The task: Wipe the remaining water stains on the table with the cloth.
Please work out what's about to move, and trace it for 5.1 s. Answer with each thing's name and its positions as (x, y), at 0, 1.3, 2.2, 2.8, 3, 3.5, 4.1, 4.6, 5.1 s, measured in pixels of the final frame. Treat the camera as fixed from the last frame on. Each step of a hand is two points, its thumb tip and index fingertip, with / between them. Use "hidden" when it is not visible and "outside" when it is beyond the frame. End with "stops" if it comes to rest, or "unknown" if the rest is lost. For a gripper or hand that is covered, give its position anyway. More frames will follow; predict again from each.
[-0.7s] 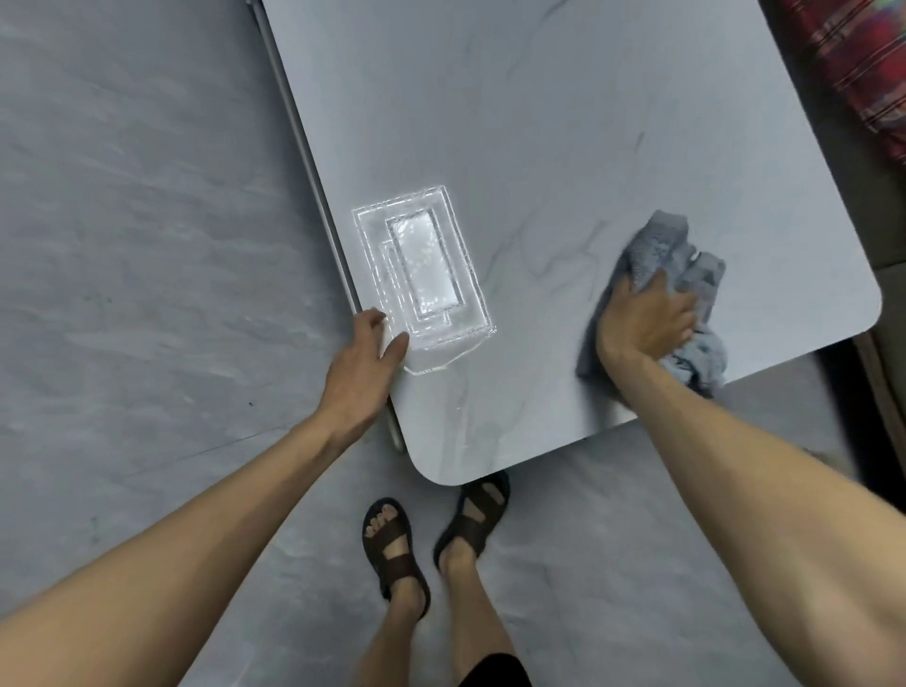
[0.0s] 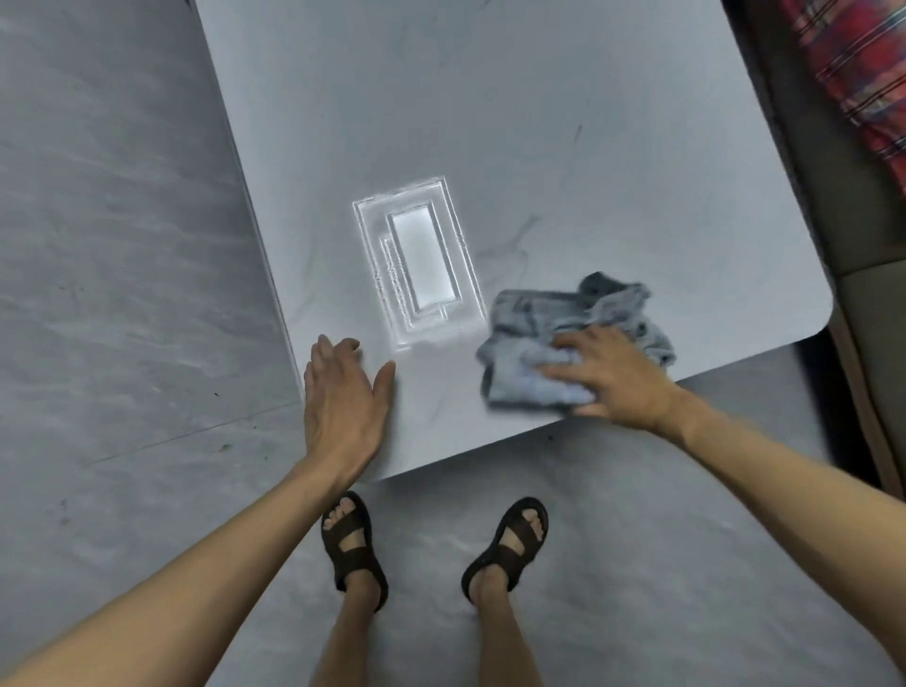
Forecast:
gray-blue cloth: (569, 343) (690, 293) (604, 235) (413, 210) (572, 133) (327, 156) (579, 249) (534, 342) (384, 423)
left hand: (390, 361)/(359, 344) (413, 344)/(406, 328) (290, 284)/(277, 279) (287, 279)/(272, 257) (318, 282)/(309, 261) (326, 290)/(325, 274) (325, 295)/(325, 280) (315, 393)/(309, 373) (234, 492)/(236, 461)
right hand: (570, 387)/(550, 350) (647, 272)/(680, 258) (568, 220)/(593, 202) (422, 218)/(400, 185) (530, 127)/(560, 104) (337, 217)/(302, 185) (520, 265)/(546, 225) (544, 390)/(532, 348) (329, 442)/(353, 384)

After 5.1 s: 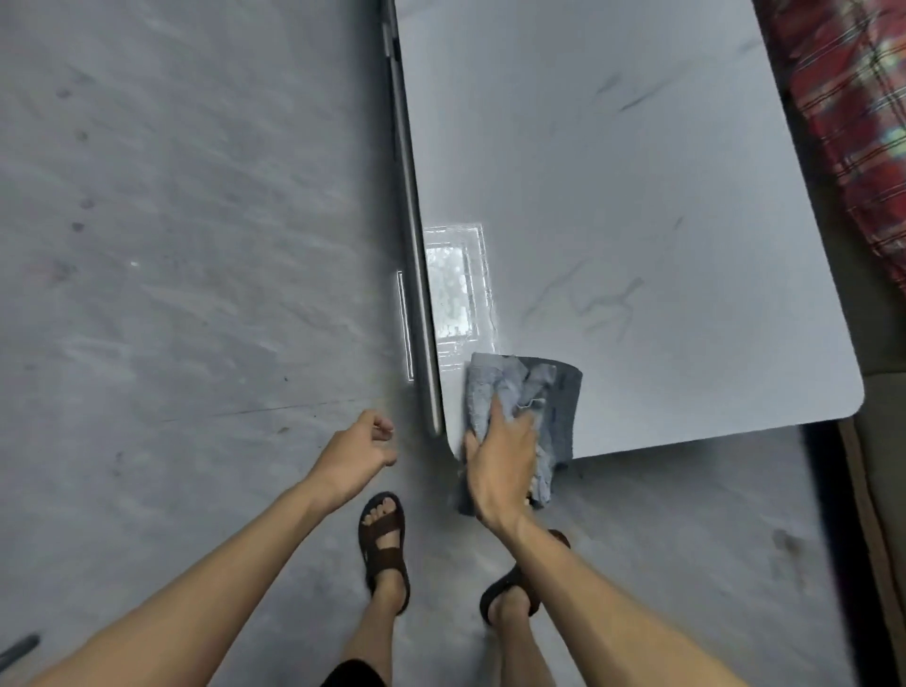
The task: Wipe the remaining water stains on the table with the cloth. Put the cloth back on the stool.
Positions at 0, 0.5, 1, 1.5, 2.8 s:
gray-blue cloth: (520, 421) (341, 511) hidden hidden outside
left hand: (392, 455)/(392, 430) (289, 606)/(261, 559) unknown
right hand: (469, 429)/(497, 385) (344, 491)/(365, 453) outside unknown

